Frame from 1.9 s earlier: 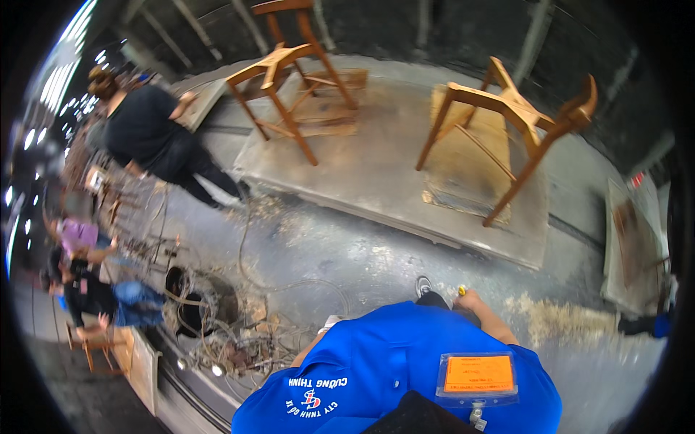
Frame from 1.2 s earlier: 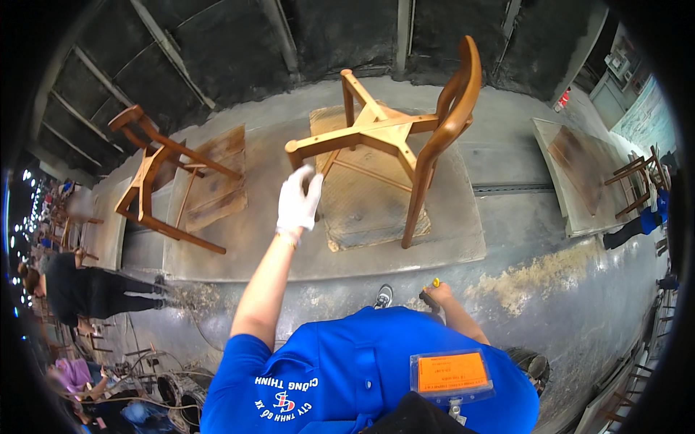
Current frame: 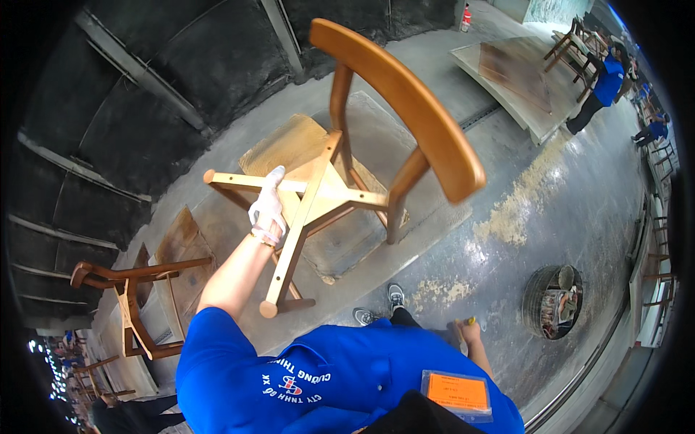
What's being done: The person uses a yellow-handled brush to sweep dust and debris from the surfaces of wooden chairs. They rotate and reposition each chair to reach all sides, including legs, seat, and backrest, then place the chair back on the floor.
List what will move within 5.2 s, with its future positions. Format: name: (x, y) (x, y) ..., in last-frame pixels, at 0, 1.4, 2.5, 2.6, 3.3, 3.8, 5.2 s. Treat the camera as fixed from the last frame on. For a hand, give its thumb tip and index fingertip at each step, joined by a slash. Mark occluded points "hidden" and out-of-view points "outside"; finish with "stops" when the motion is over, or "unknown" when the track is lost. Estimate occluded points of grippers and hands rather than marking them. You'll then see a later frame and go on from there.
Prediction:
wooden chair frame: (318, 192) (278, 173) (274, 176) (273, 176) (265, 174) (272, 169) (262, 173)
yellow-handled brush: (465, 328) (365, 99) (234, 76) (257, 57) (315, 123) (259, 115) (181, 101)
left hand: (283, 168)/(298, 174) (268, 228)/(245, 221) (284, 234)/(260, 222) (284, 234)/(260, 223) (281, 229)/(255, 218) (281, 229)/(252, 220) (283, 229)/(258, 221)
right hand: (457, 323)/(459, 325) (368, 97)/(365, 90) (227, 87)/(222, 89) (254, 69)/(248, 71) (322, 121)/(315, 120) (275, 121)/(270, 119) (191, 103)/(183, 105)

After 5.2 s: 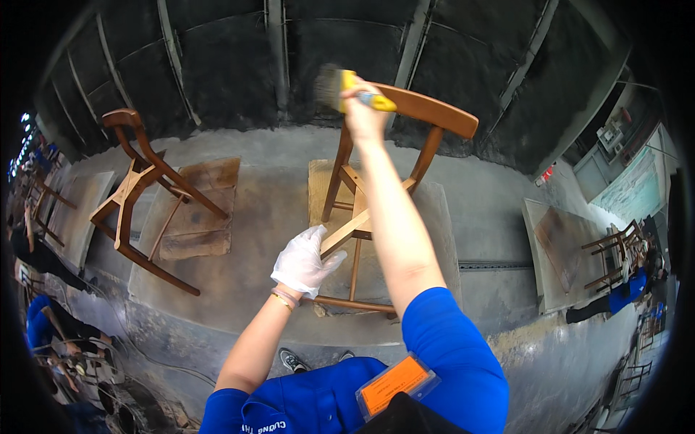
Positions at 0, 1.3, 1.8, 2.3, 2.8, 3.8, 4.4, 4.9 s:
wooden chair frame: (361, 201) (378, 213) (389, 184) (401, 169) (399, 158) (403, 165) (392, 155) (373, 161)
yellow-handled brush: (350, 92) (447, 213) (474, 247) (433, 309) (448, 327) (356, 282) (445, 296) (400, 208)
left hand: (340, 254)/(323, 232) (320, 260)/(298, 251) (324, 202)/(299, 192) (334, 153)/(327, 142) (336, 134)/(331, 131) (343, 138)/(340, 131) (338, 132)/(337, 125) (335, 125)/(339, 135)
right hand: (354, 100)/(350, 96) (448, 220)/(458, 222) (483, 261)/(490, 264) (446, 301)/(448, 303) (447, 320)/(446, 321) (355, 288)/(353, 288) (438, 306)/(443, 311) (387, 225)/(390, 226)

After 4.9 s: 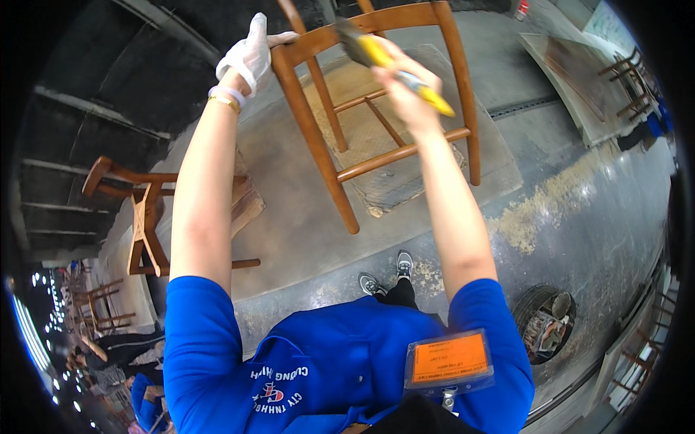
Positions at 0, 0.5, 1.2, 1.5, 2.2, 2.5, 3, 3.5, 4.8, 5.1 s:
wooden chair frame: (331, 38) (345, 80) (359, 120) (360, 122) (362, 90) (396, 53) (412, 61) (357, 64) (358, 68) (335, 58)
yellow-handled brush: (382, 61) (334, 196) (348, 213) (373, 255) (398, 225) (457, 244) (506, 254) (513, 247) (519, 126) (489, 137)
left hand: (272, 28)/(285, 36) (271, 10)/(296, 33) (308, 34)/(307, 51) (309, 33)/(308, 38) (323, 51)/(320, 46) (358, 91)/(358, 91) (398, 95)/(397, 113) (380, 79)/(385, 84) (289, 72)/(294, 85) (264, 56)/(256, 60)
right hand: (379, 84)/(383, 83) (333, 196)/(327, 192) (352, 230)/(349, 225) (374, 256)/(372, 253) (398, 221)/(406, 219) (457, 244)/(466, 244) (508, 255)/(516, 253) (516, 244)/(520, 242) (520, 137)/(528, 141) (489, 142)/(497, 145)

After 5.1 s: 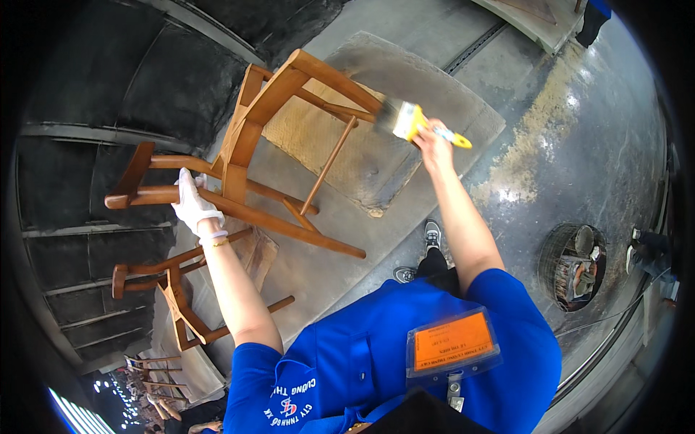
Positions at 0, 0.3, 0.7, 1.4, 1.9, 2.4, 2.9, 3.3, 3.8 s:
wooden chair frame: (241, 139) (232, 132) (228, 119) (235, 122) (242, 130) (240, 120) (271, 93) (284, 70) (279, 75)
yellow-handled brush: (417, 124) (404, 117) (437, 146) (441, 140) (324, 50) (271, 147) (279, 143) (286, 125) (377, 191)
left hand: (188, 172)/(186, 175) (185, 168)/(193, 175) (180, 164)/(183, 163) (190, 158)/(199, 165) (195, 153)/(200, 155) (195, 145)/(203, 142) (201, 135)/(203, 129) (199, 124)/(198, 119) (202, 116)/(203, 109)
right hand: (419, 128)/(428, 127) (396, 117)/(395, 118) (429, 138)/(434, 135) (436, 134)/(436, 132) (319, 62)/(326, 69) (284, 150)/(286, 153) (282, 154)/(285, 153) (288, 126)/(298, 121) (372, 189)/(378, 181)

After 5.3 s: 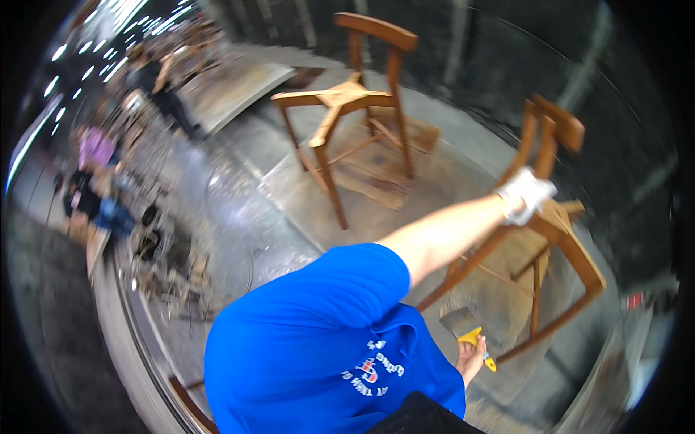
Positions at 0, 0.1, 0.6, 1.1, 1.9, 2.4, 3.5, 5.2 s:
wooden chair frame: (552, 222) (552, 219) (556, 218) (558, 216) (555, 212) (568, 213) (574, 222) (564, 220)
yellow-handled brush: (469, 336) (483, 317) (500, 292) (492, 303) (472, 291) (472, 310) (471, 294) (480, 309)
left hand: (549, 189)/(545, 192) (550, 189)/(538, 183) (548, 191)/(538, 181) (546, 195)/(548, 191) (550, 168)/(550, 166) (561, 166)/(561, 165) (576, 175)/(569, 177) (565, 187)/(558, 195)
right hand: (485, 335)/(480, 333) (495, 319)/(490, 314) (503, 293)/(505, 290) (502, 310)/(500, 300) (477, 293)/(481, 292) (476, 313)/(480, 313) (479, 295)/(481, 297) (487, 315)/(486, 314)

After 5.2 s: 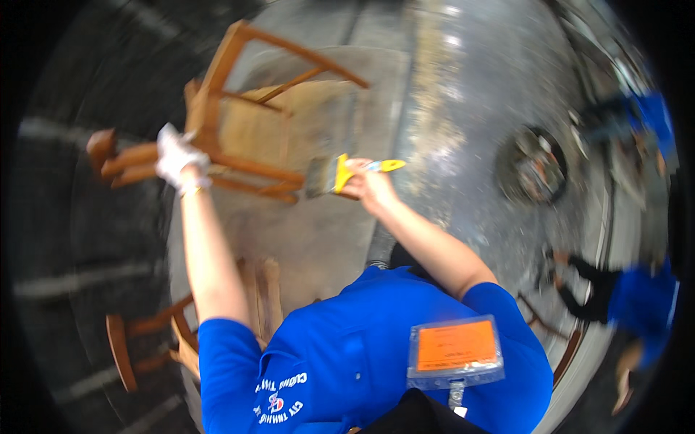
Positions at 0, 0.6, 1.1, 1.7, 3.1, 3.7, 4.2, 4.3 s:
wooden chair frame: (206, 114) (205, 107) (208, 104) (203, 119) (209, 97) (209, 84) stops
yellow-handled brush: (345, 174) (357, 176) (359, 177) (355, 181) (350, 162) (289, 127) (285, 103) (297, 54)
left hand: (169, 132)/(182, 134) (167, 128)/(170, 136) (164, 128)/(171, 133) (157, 130)/(160, 132) (167, 109)/(174, 113) (175, 110)/(184, 116) (170, 118)/(178, 125) (167, 119)/(174, 127)
right hand: (349, 163)/(349, 163) (346, 167)/(346, 167) (352, 169)/(352, 166) (349, 176)/(350, 176) (354, 160)/(353, 157) (292, 129)/(291, 130) (293, 105)/(293, 102) (311, 57)/(311, 52)

